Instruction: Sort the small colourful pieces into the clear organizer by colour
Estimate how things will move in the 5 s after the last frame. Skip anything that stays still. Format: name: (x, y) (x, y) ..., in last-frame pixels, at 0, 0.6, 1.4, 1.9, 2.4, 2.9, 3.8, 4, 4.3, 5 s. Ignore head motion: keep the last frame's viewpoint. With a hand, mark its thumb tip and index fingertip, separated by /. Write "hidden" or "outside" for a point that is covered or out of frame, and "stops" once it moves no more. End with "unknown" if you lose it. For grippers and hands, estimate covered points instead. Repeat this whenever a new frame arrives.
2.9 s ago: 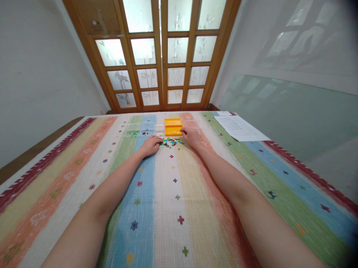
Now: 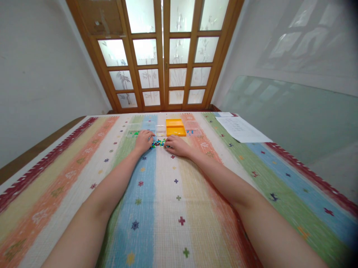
left hand: (152, 137)/(156, 137) (158, 141)/(161, 141) (162, 146)/(164, 146) (162, 147)/(164, 148) (161, 146)/(163, 148) (163, 147)/(164, 148) (160, 143)/(161, 143) stops
right hand: (166, 149)/(165, 149) (165, 149)/(165, 149) (178, 137)/(176, 138) (179, 138)/(178, 140) (179, 137)/(178, 138) (183, 134)/(181, 133) (182, 133)/(178, 131) (175, 136)/(172, 136) (168, 143)/(164, 144) (170, 140)/(166, 141)

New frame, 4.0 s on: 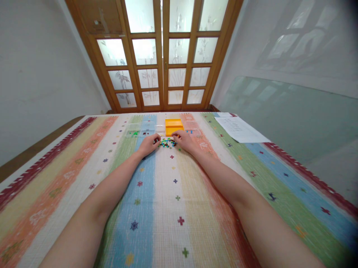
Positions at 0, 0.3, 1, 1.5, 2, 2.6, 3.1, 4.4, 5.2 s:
small blue piece: hidden hidden hidden hidden hidden (167, 139) (167, 139) (191, 129) (191, 132)
left hand: (160, 142)/(161, 142) (162, 143)/(162, 143) (160, 142)/(162, 143) (161, 146)/(164, 145) (162, 145)/(163, 146) (165, 142)/(164, 143) (164, 141)/(164, 142) (150, 137)/(151, 138) (152, 143)/(152, 142)
right hand: (175, 136)/(171, 136) (167, 143)/(163, 144) (169, 140)/(165, 141) (180, 133)/(177, 129) (178, 135)/(175, 133) (167, 142)/(166, 142) (169, 140)/(169, 141) (192, 129)/(191, 129) (189, 130)/(187, 130)

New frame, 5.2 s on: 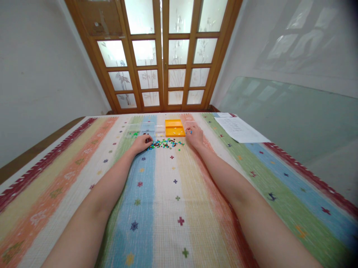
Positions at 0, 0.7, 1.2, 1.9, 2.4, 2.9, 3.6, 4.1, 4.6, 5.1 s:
left hand: (152, 143)/(152, 143) (159, 139)/(159, 139) (166, 141)/(165, 141) (166, 141)/(165, 143) (156, 142)/(156, 143) (158, 148)/(159, 148) (157, 146)/(157, 146) (137, 133)/(136, 131) (133, 133)/(133, 130) (156, 143)/(157, 144)
right hand: (189, 130)/(187, 131) (175, 136)/(174, 136) (167, 141)/(166, 142) (167, 142)/(167, 143) (182, 131)/(181, 132) (183, 133)/(182, 133) (181, 133)/(180, 134) (181, 134)/(179, 135) stops

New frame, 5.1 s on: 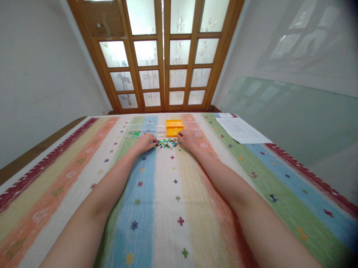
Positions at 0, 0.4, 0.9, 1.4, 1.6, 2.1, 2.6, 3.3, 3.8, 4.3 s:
small dark piece: hidden hidden (157, 138) (144, 130) (143, 130) hidden hidden hidden hidden hidden
left hand: (157, 143)/(158, 144) (158, 146)/(160, 146) (157, 140)/(160, 140) (145, 133)/(145, 130) (143, 131)/(142, 130) (144, 134)/(144, 127) (150, 141)/(151, 143) (150, 149)/(149, 148) (152, 147)/(152, 149) (158, 142)/(158, 142)

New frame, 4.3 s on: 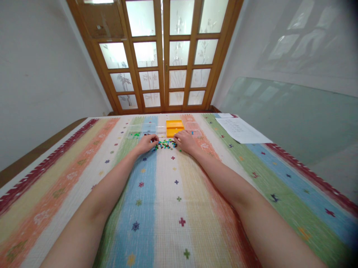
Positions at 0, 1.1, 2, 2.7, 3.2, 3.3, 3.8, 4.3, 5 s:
left hand: (158, 143)/(158, 143) (160, 143)/(160, 143) (163, 148)/(166, 145) (155, 138)/(158, 135) (128, 132)/(132, 132) (129, 133)/(132, 132) (131, 133)/(134, 133) (151, 137)/(154, 138) (155, 140)/(157, 141)
right hand: (174, 139)/(175, 140) (193, 129)/(191, 131) (188, 133)/(186, 135) (186, 134)/(183, 135) (181, 139)/(181, 141) (180, 139)/(181, 141) (177, 140)/(174, 140) (178, 141)/(177, 142) (176, 142)/(176, 143)

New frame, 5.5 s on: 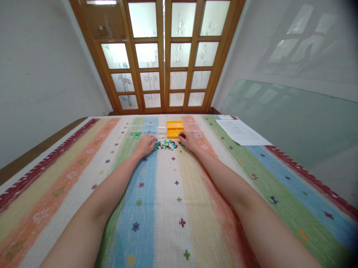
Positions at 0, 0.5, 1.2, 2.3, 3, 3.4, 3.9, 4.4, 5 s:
small blue piece: hidden hidden hidden (181, 140) (186, 133) (192, 130) hidden hidden hidden
left hand: (156, 141)/(158, 142) (156, 141)/(158, 143) (156, 142)/(158, 143) (157, 142)/(158, 144) (157, 142)/(158, 144) (157, 143)/(159, 144) (159, 145)/(162, 144) (161, 147)/(166, 146) (147, 135)/(150, 133)
right hand: (181, 137)/(179, 138) (184, 134)/(181, 133) (182, 144)/(183, 144) (182, 143)/(182, 143) (187, 136)/(185, 136) (194, 132)/(191, 130) (194, 133)/(191, 132) (184, 136)/(182, 135) (178, 140)/(177, 140)

